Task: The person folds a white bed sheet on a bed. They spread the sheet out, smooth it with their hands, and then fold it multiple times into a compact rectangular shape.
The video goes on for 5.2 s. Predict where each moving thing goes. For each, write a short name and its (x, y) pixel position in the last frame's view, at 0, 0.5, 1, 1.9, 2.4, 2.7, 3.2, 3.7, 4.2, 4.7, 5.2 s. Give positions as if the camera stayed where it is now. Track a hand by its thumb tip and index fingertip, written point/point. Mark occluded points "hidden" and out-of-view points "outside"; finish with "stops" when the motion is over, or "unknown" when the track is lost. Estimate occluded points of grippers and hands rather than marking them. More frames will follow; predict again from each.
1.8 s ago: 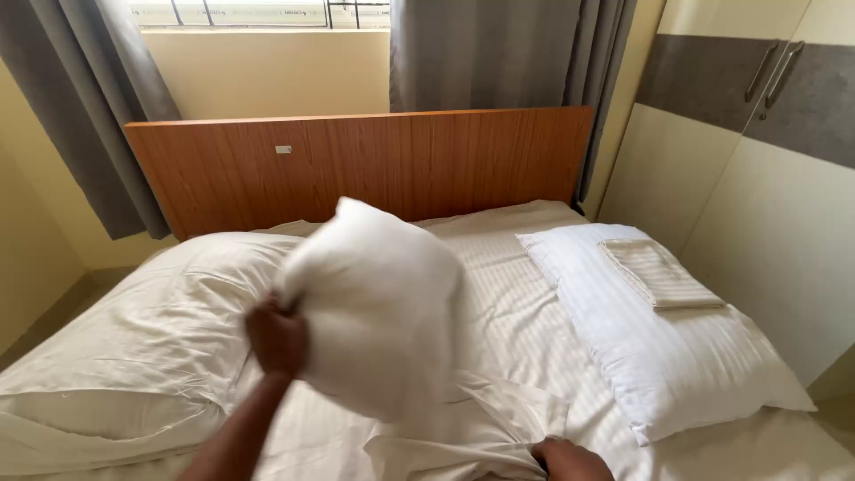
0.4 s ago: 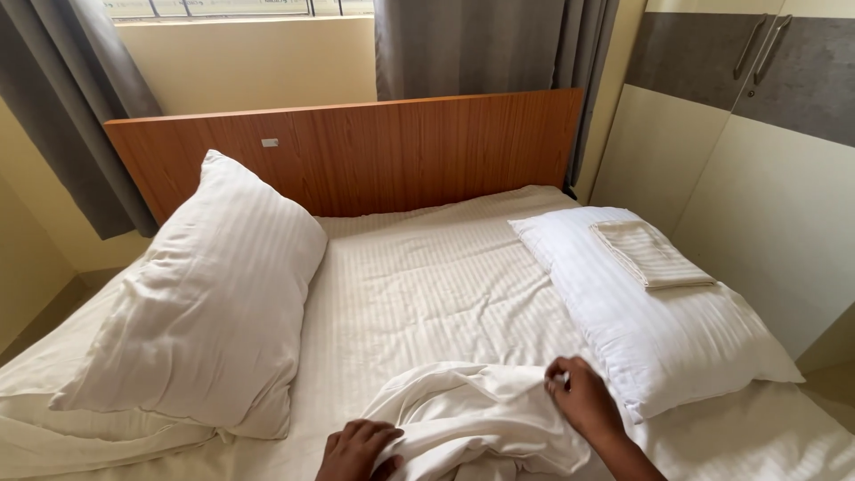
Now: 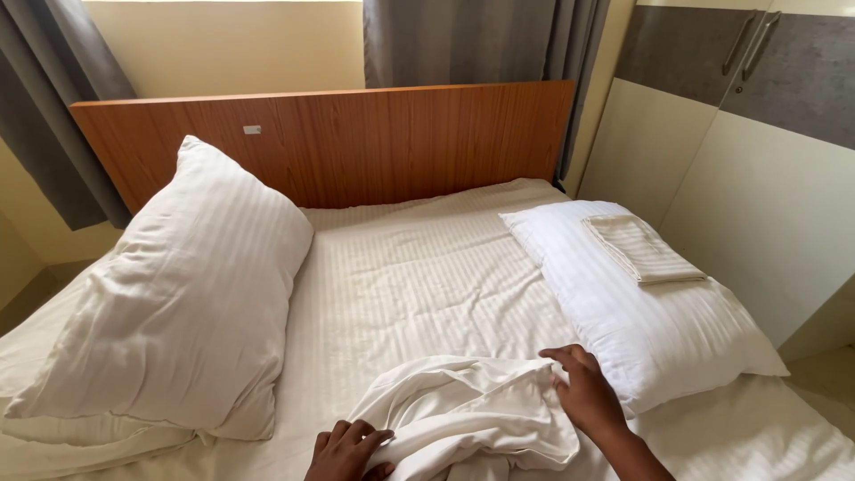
white pillowcase-like sheet: (461, 417) (460, 414) (449, 428) (468, 421) (456, 357) (454, 366) (417, 198) (417, 293) (427, 363) (428, 369) (428, 387)
left hand: (392, 467)/(389, 433) (400, 458)/(406, 425) (517, 380)/(517, 377) (373, 450)/(373, 427) (345, 265)/(355, 226) (330, 252)/(342, 239) (274, 29)/outside (306, 331)/(316, 339) (314, 471)/(318, 439) (337, 479)/(331, 418) outside
right hand: (552, 379)/(541, 355) (530, 370)/(521, 359) (538, 378)/(529, 356) (596, 354)/(574, 349) (632, 321)/(624, 309) (613, 298)/(613, 296) (640, 24)/(664, 7) (560, 336)/(563, 317) (552, 480)/(548, 476) (529, 470)/(518, 423) outside

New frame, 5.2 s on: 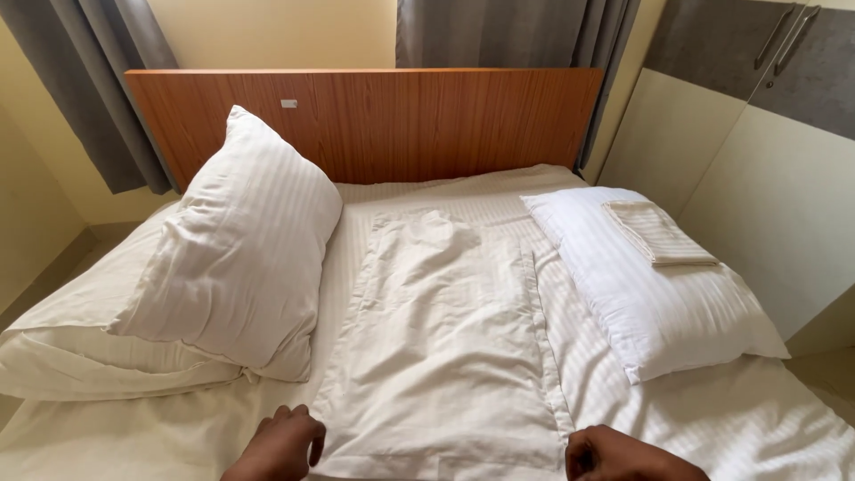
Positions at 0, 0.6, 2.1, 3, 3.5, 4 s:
white pillowcase-like sheet: (441, 345) (435, 340) (437, 142) (412, 327) (418, 325) (427, 328)
left hand: (296, 456)/(312, 459) (316, 405)/(300, 380) (294, 167)/(305, 163) (272, 388)/(273, 382) unknown
right hand: (570, 447)/(568, 441) (556, 428)/(553, 376) (597, 150)/(582, 139) unknown

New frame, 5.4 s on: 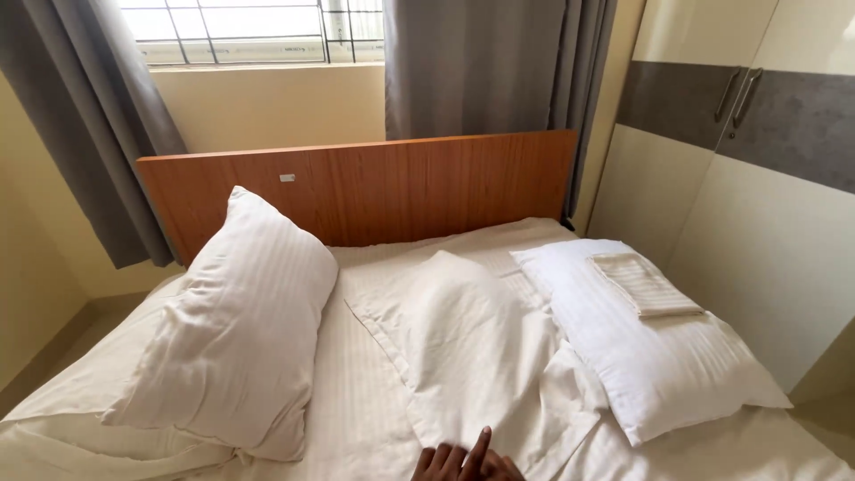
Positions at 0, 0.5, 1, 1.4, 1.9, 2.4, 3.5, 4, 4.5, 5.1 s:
white pillowcase-like sheet: (468, 361) (474, 380) (445, 380) (426, 249) (416, 165) (406, 306) (433, 413) (429, 413) (432, 423) (430, 411)
left hand: (449, 475)/(444, 443) (425, 472)/(435, 457) unknown

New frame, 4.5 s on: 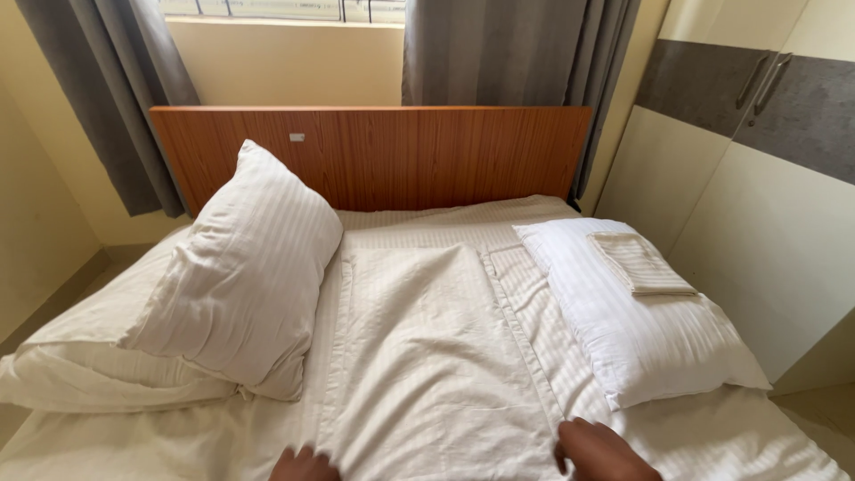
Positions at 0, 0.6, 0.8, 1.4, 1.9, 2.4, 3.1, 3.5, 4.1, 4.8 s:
left hand: (338, 471)/(339, 471) (417, 439)/(409, 400) (403, 435)/(389, 397) (420, 429)/(403, 381) (435, 454)/(411, 403) (345, 432)/(323, 419) (318, 479)/(307, 474) (324, 465)/outside outside (320, 476)/outside
right hand: (551, 466)/(558, 458) (445, 428)/(454, 386) (475, 413)/(489, 374) (470, 414)/(483, 367) (448, 425)/(459, 382) (542, 416)/(553, 379) (583, 451)/(590, 436) (583, 455)/(590, 441) (583, 467)/(589, 451) (593, 466)/(596, 453)

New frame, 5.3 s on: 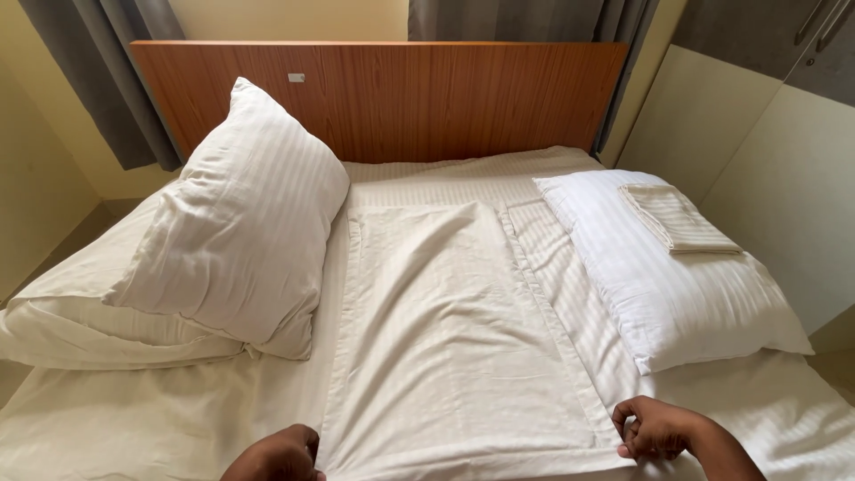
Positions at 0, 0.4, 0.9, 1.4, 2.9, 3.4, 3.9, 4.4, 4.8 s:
white pillowcase-like sheet: (452, 331) (445, 331) (435, 324) (434, 317) (430, 307) (430, 301) (428, 295) (424, 302) (433, 302)
left hand: (317, 475)/(315, 457) (291, 453)/(301, 452) (406, 362)/(401, 324) (379, 362)/(370, 329) (371, 353)/(366, 324) (407, 370)/(367, 324) (403, 365)/(370, 322) (332, 302)/(320, 306) (329, 302)/(320, 296)
right hand: (618, 454)/(618, 434) (624, 462)/(624, 443) (453, 351)/(456, 310) (486, 345)/(502, 313) (490, 324)/(506, 298) (442, 318)/(453, 288) (439, 305)/(445, 277) (494, 328)/(490, 306) (541, 314)/(545, 297)

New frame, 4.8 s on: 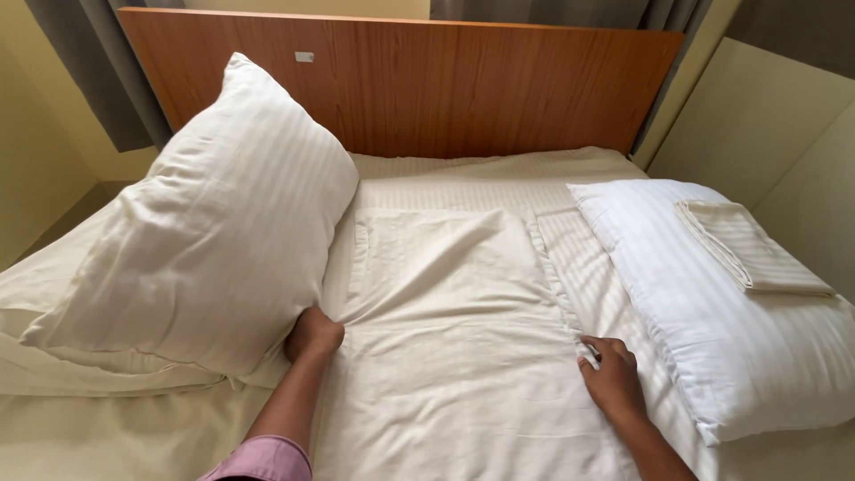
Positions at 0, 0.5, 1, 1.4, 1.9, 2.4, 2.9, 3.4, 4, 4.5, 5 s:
white pillowcase-like sheet: (457, 341) (457, 341) (455, 341) (455, 333) (458, 334) (459, 342) (461, 353) (464, 360) stops
left hand: (335, 328)/(325, 319) (416, 322)/(427, 306) (395, 341)/(390, 310) (347, 299)/(346, 295) (352, 285)/(345, 288) (361, 287)/(346, 283) (404, 384)/(389, 345) outside outside/(338, 457) outside/(421, 446) (416, 454)/(416, 435)
right hand: (580, 359)/(585, 338) (499, 346)/(493, 316) (512, 334)/(530, 302) (533, 316)/(552, 293) (561, 293)/(567, 299) (557, 302)/(577, 294) (520, 390)/(537, 351) outside outside/(523, 479) outside/(499, 468) outside/(495, 468)

